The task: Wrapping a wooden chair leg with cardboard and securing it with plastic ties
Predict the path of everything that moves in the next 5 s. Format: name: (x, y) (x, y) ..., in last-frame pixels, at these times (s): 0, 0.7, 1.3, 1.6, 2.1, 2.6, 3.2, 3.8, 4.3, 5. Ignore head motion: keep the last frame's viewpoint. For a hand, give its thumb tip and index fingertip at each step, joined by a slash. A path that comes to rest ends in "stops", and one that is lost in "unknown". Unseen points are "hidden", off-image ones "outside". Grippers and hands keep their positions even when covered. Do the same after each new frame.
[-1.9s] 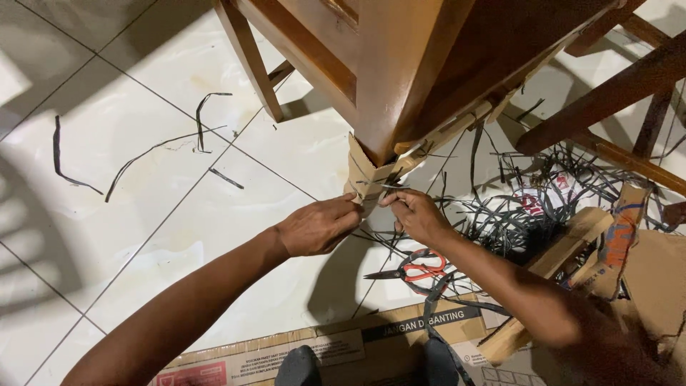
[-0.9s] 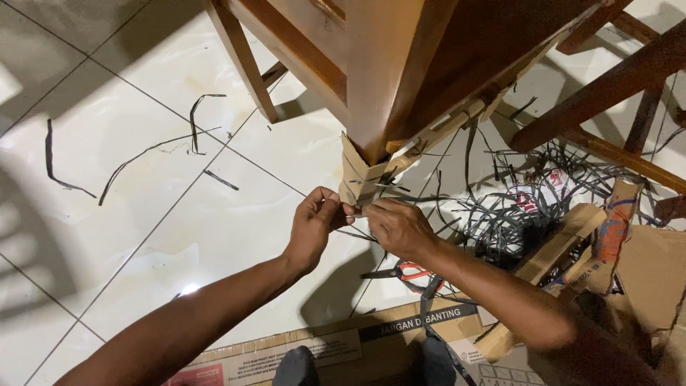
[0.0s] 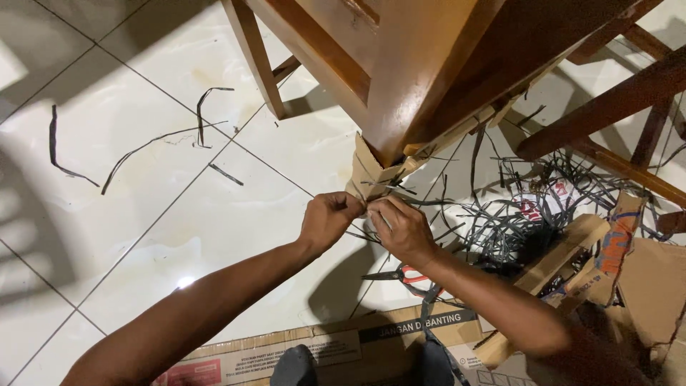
left hand: (363, 204)/(361, 213) (364, 207)/(366, 212) (361, 205)/(362, 215) (360, 206)/(361, 216) (356, 207)/(356, 218) (357, 209)/(360, 215) (358, 211)/(361, 210) (357, 208)/(360, 207) (350, 196)/(353, 194) (358, 201)/(357, 202)
right hand: (370, 210)/(367, 210) (370, 206)/(373, 206) (371, 208)/(366, 207) (370, 210)/(364, 208) (362, 214)/(365, 216) (369, 212)/(365, 210) (371, 212)/(366, 207) (373, 211)/(369, 208) (384, 206)/(383, 202) (382, 219)/(376, 212)

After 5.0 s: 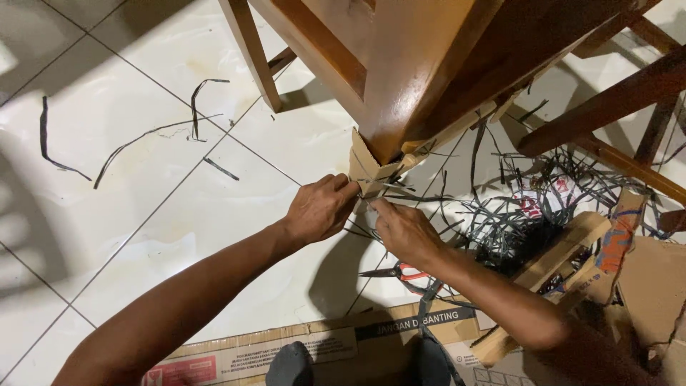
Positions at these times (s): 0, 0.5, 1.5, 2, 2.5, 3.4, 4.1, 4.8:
long black plastic tie: hidden hidden (375, 234) (383, 236) (398, 232) (403, 243) (331, 252) (368, 237)
left hand: (354, 198)/(353, 198) (356, 201)/(351, 199) (346, 247)/(347, 249) (371, 249)/(371, 237) (399, 238)/(397, 229) (390, 230)/(388, 235) (322, 220)/(320, 222) (323, 222)/(324, 224)
right hand: (379, 216)/(372, 209) (376, 221)/(369, 213) (423, 237)/(417, 236) (422, 266)/(415, 255) (456, 243)/(451, 231) (414, 264)/(415, 257) (372, 317)/(371, 320) (415, 266)/(414, 265)

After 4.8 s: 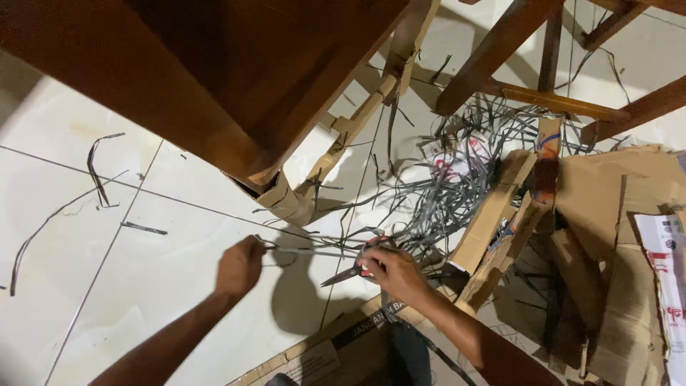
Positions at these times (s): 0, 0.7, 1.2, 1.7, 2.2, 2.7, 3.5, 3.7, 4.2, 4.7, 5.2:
red-handled scissors: (360, 267) (360, 267) (360, 267) (360, 267) (360, 267) (360, 267) (362, 267) (379, 244) (404, 240) stops
long black plastic tie: (311, 251) (310, 253) (279, 253) (342, 249) (298, 254) (300, 263) (307, 276) (317, 271) stops
left hand: (264, 249)/(267, 251) (294, 250)/(298, 257) (265, 258)/(263, 252) (356, 264)/(357, 267) (235, 250)/(241, 258) (260, 279)/(263, 281) (272, 310)/(263, 318) (290, 305)/(290, 311) (287, 281)/(296, 289) (264, 297)/(268, 302) (291, 264)/(272, 243)
right hand: (361, 265)/(360, 265) (381, 245)/(375, 244) (425, 212)/(423, 212) (356, 243)/(350, 239) (395, 222)/(392, 222) (468, 176)/(465, 161) (367, 269)/(364, 263) (379, 250)/(378, 242) (335, 269)/(338, 275) (369, 224)/(370, 228) (356, 232)/(357, 228)

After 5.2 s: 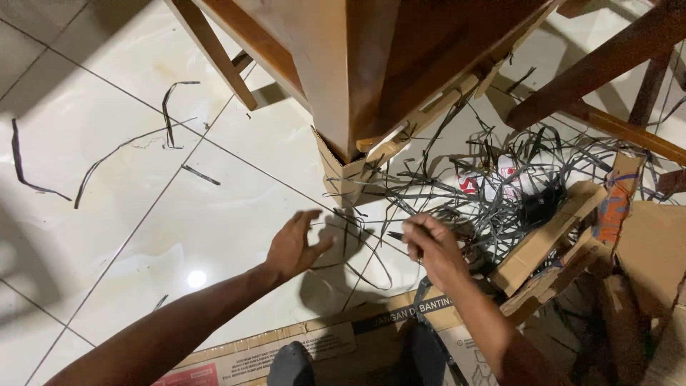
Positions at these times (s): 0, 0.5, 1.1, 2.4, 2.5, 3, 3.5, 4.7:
long black plastic tie: (359, 249) (353, 254) (356, 248) (354, 217) (352, 216) (354, 218) (353, 217) (350, 233)
left hand: (336, 240)/(321, 217) (363, 203)/(327, 172) (358, 198)/(332, 173) (361, 198)/(351, 185) (356, 201)/(350, 186) (352, 202)/(351, 187) (363, 206)/(354, 180) (324, 193)/(335, 168)
right hand: (407, 224)/(408, 221) (368, 252)/(381, 251) (381, 234)/(386, 232) (354, 213)/(361, 211) (351, 210)/(360, 209) (357, 221)/(361, 210) (369, 199)/(363, 193) (371, 193)/(357, 194)

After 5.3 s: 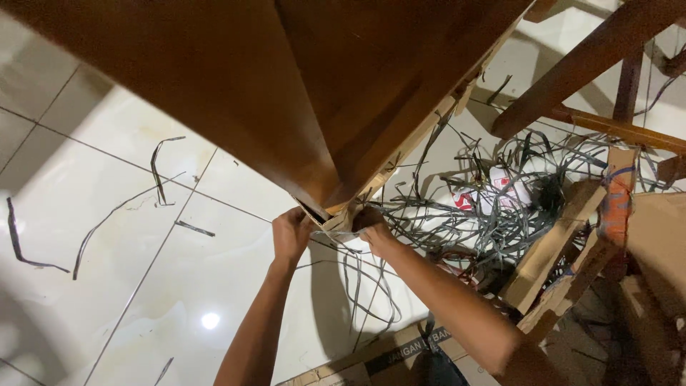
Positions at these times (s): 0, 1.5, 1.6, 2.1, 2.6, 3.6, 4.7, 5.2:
long black plastic tie: (354, 263) (335, 270) (336, 274) (344, 275) (333, 269) (340, 272) (344, 276) (345, 276)
left hand: (315, 213)/(313, 224) (332, 253)/(331, 252) (334, 255)/(333, 253) (345, 266)/(341, 258) (324, 250)/(330, 256) (336, 254)/(333, 256) (333, 255)/(332, 254) (330, 254)/(331, 256)
right hand: (369, 213)/(360, 223) (339, 272)/(334, 271) (340, 264)/(336, 262) (335, 247)/(336, 249) (338, 267)/(336, 268) (331, 249)/(337, 242) (342, 245)/(348, 237) (353, 240)/(357, 243)

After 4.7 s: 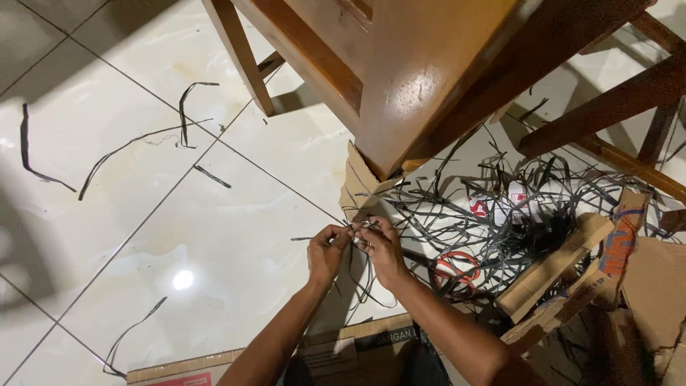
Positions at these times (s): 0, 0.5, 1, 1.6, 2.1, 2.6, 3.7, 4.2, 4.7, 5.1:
long black plastic tie: (358, 255) (359, 256) (357, 256) (357, 251) (358, 248) (358, 241) (357, 252) (358, 256) (357, 256) (354, 247)
left hand: (353, 233)/(352, 232) (349, 231)/(349, 234) (332, 223)/(333, 231) (320, 201)/(324, 209) (331, 182)/(334, 196) (335, 171)/(338, 186) (353, 223)/(355, 225) (354, 226)/(355, 225) (351, 235)/(354, 239) (351, 243)/(349, 249)
right hand: (362, 226)/(367, 220) (372, 224)/(375, 227) (384, 213)/(385, 220) (363, 226)/(364, 225) (364, 232)/(370, 240) (368, 233)/(365, 233) (372, 241)/(365, 243) (371, 244)/(371, 245) (354, 225)/(355, 225) (348, 228)/(352, 229)

